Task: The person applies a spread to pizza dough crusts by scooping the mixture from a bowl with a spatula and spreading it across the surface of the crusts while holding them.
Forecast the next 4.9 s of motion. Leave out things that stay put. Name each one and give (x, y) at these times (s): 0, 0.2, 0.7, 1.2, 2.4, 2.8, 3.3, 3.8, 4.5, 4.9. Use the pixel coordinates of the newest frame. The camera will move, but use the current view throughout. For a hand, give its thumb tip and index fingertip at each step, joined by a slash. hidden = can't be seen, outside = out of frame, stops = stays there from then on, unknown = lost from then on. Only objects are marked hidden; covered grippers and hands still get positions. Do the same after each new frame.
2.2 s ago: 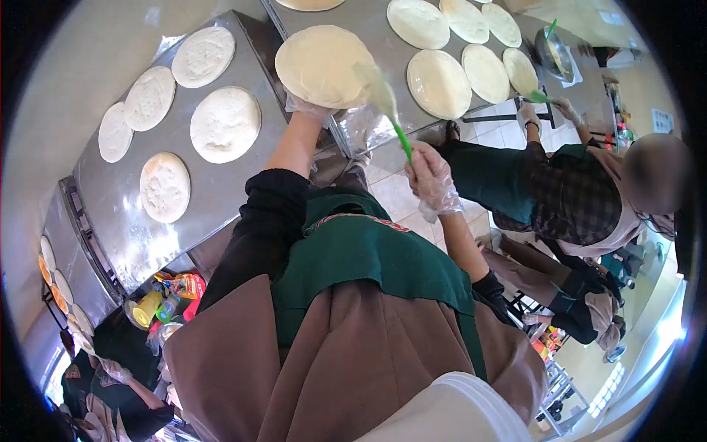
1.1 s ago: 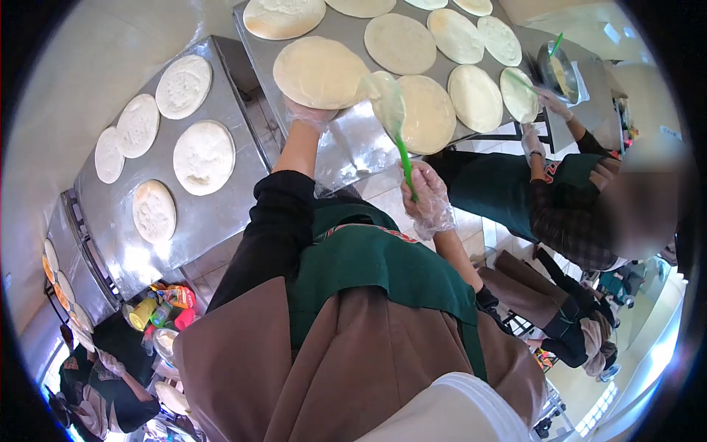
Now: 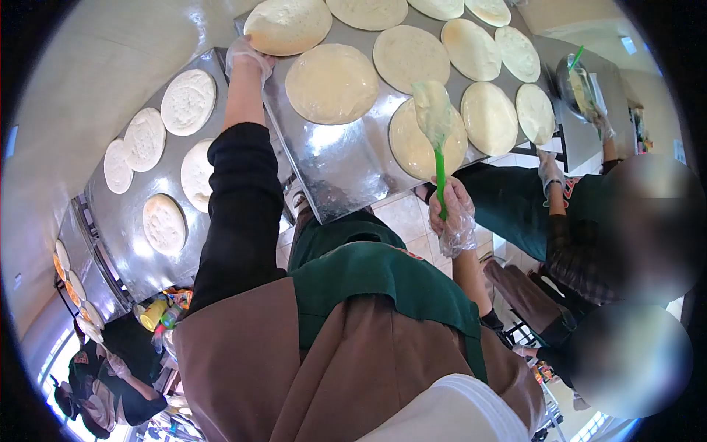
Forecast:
green spatula: (437, 148) (436, 150) (333, 141) (179, 253) (284, 339) (281, 344) (259, 301) (177, 290) (76, 301) (68, 284)
round pizza crust with browned edge: (287, 25) (287, 17) (208, 102) (173, 225) hidden hidden hidden hidden (154, 333) (156, 321)
left hand: (249, 37)/(253, 41) (263, 18)/(266, 21) (165, 144)/(174, 106) (152, 259)/(148, 231) unknown
right hand: (448, 184)/(434, 181) (445, 185)/(431, 182) (353, 189)/(342, 183) (214, 267)/(206, 254) (298, 340)/(298, 344) (314, 344)/(309, 346) (287, 309)/(281, 312) (194, 301)/(195, 290) (83, 305)/(82, 297) (77, 287)/(76, 280)

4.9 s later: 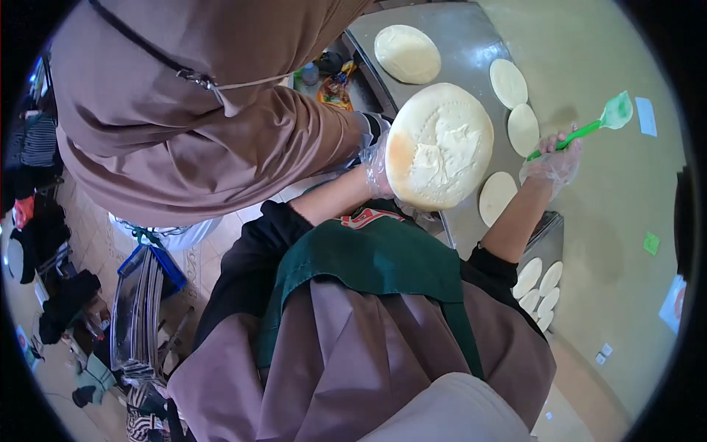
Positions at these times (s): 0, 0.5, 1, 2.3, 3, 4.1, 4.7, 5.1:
green spatula: (584, 130) (583, 129) (577, 112) (312, 99) (307, 102) (370, 136) (365, 126) (346, 150)
round pizza crust with browned edge: (440, 147) (438, 141) (435, 153) hidden (264, 196) (316, 97) (319, 94) (330, 99)
right hand: (577, 140)/(570, 125) (575, 138)/(570, 126) (570, 123)/(563, 111) (326, 89)/(322, 88) (326, 95)/(325, 100) (413, 157)/(409, 146) (413, 152)/(408, 136) (402, 165)/(396, 152)

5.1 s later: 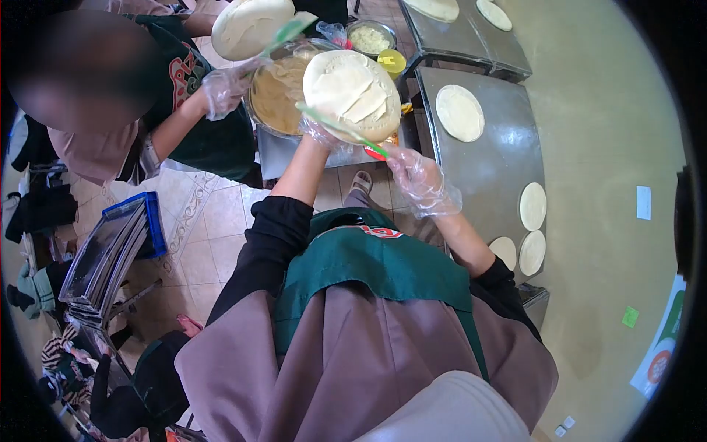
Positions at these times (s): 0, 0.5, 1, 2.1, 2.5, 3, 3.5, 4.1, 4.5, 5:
green spatula: (351, 134) (404, 119) (410, 103) (374, 122) (371, 125) (378, 140) (390, 139) (437, 125) (403, 107) (409, 77)
round pizza crust with browned edge: (351, 96) (359, 81) hidden (377, 85) (384, 93) (375, 91) (376, 81) (378, 68) (359, 41) (356, 26)
left hand: (318, 80)/(348, 69) (329, 68)/(341, 56) unknown
right hand: (394, 158)/(390, 146) (436, 157)/(431, 145) (433, 143)/(434, 133) (410, 154)/(409, 142) (414, 158)/(409, 148) (424, 166)/(418, 156) (433, 172)/(429, 161) (455, 168)/(456, 158) (430, 146)/(428, 135) (425, 117)/(426, 106)

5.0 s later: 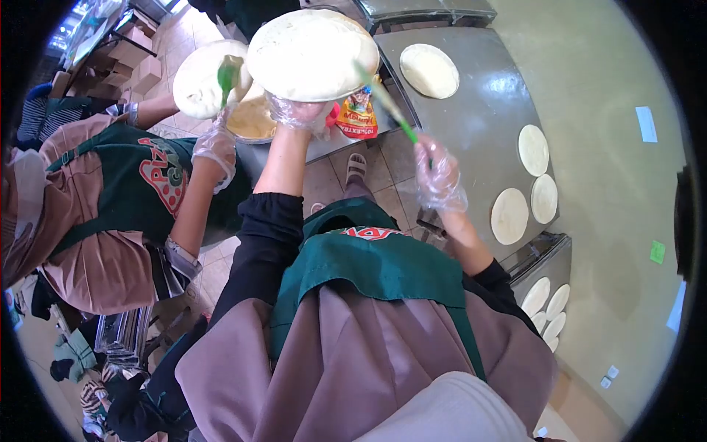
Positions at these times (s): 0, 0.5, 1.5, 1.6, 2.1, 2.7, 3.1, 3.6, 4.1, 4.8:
green spatula: (390, 107) (393, 83) (350, 64) (316, 73) (355, 55) (381, 48) (422, 51) (358, 55) (356, 50) (408, 32)
round pizza crust with browned edge: (313, 55) hidden hidden (349, 88) (352, 84) (362, 81) (370, 80) (378, 78) (384, 68) (393, 53)
right hand: (416, 149)/(416, 139) (417, 126)/(418, 115) (375, 101)/(377, 96) (361, 103)/(361, 97) (386, 90)/(385, 85) (406, 84)/(408, 83) (446, 85)/(443, 82) (401, 88)/(396, 82) (393, 83)/(392, 78) (436, 76)/(436, 70)

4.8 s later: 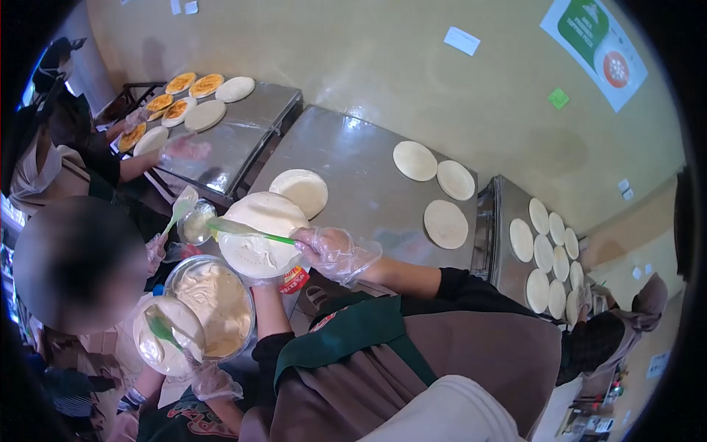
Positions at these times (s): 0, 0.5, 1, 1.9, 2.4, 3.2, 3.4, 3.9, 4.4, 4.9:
green spatula: (260, 233) (265, 226) (244, 243) (250, 243) (251, 238) (238, 285) (241, 275) (233, 259) (262, 267) (263, 292)
round pizza crust with browned edge: (263, 234) (268, 245) (258, 270) (255, 269) (236, 271) (252, 276) (253, 277) (262, 278) stops
left hand: (234, 243)/(247, 222) (236, 254)/(251, 233) (227, 286)/(236, 261) (223, 288)/(232, 262) (207, 296)/(212, 269) (217, 288)/(224, 263) (218, 290)/(225, 264) (226, 283)/(236, 259) (229, 287)/(236, 264) (224, 290)/(231, 264)
right hand: (300, 245)/(296, 238) (308, 245)/(303, 238) (295, 255)/(289, 249) (300, 255)/(296, 250) (299, 248)/(293, 242) (279, 277)/(275, 272) (281, 275)/(276, 270) (277, 261)/(272, 256) (303, 267)/(299, 262) (307, 283)/(300, 278)

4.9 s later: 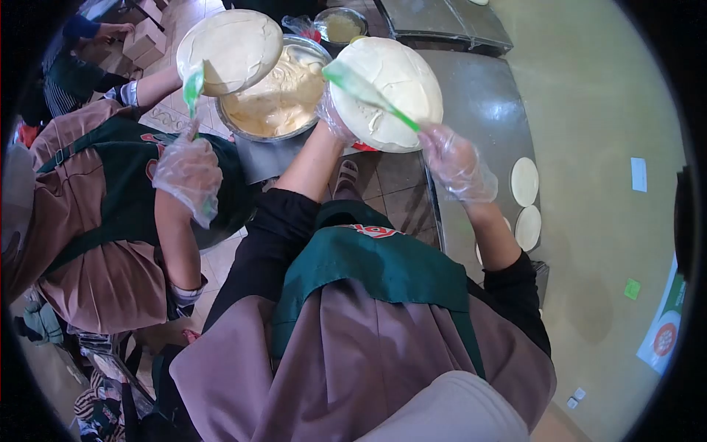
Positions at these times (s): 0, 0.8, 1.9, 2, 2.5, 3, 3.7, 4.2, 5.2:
green spatula: (380, 102) (391, 111) (434, 112) (430, 125) (470, 132) (507, 142) (519, 132) (472, 112) (450, 173)
round pizza crust with browned edge: (386, 94) (375, 77) (376, 60) (374, 60) (393, 74) (448, 78) (464, 114) (461, 139) (460, 177)
left hand: (345, 64)/(374, 58) (341, 59)/(369, 51) (326, 40)/(363, 20) (326, 43)/(362, 24) (333, 55)/(372, 38) (406, 56)/(445, 47) (445, 100)/(462, 99) (448, 111)/(466, 117) (458, 145)/(474, 155)
right hand: (425, 140)/(424, 130) (432, 152)/(429, 139) (450, 167)/(451, 157) (448, 175)/(449, 166) (479, 184)/(480, 175) (507, 192)/(507, 184) (522, 169)/(519, 164) (492, 157)/(491, 148) (465, 221)/(467, 209)

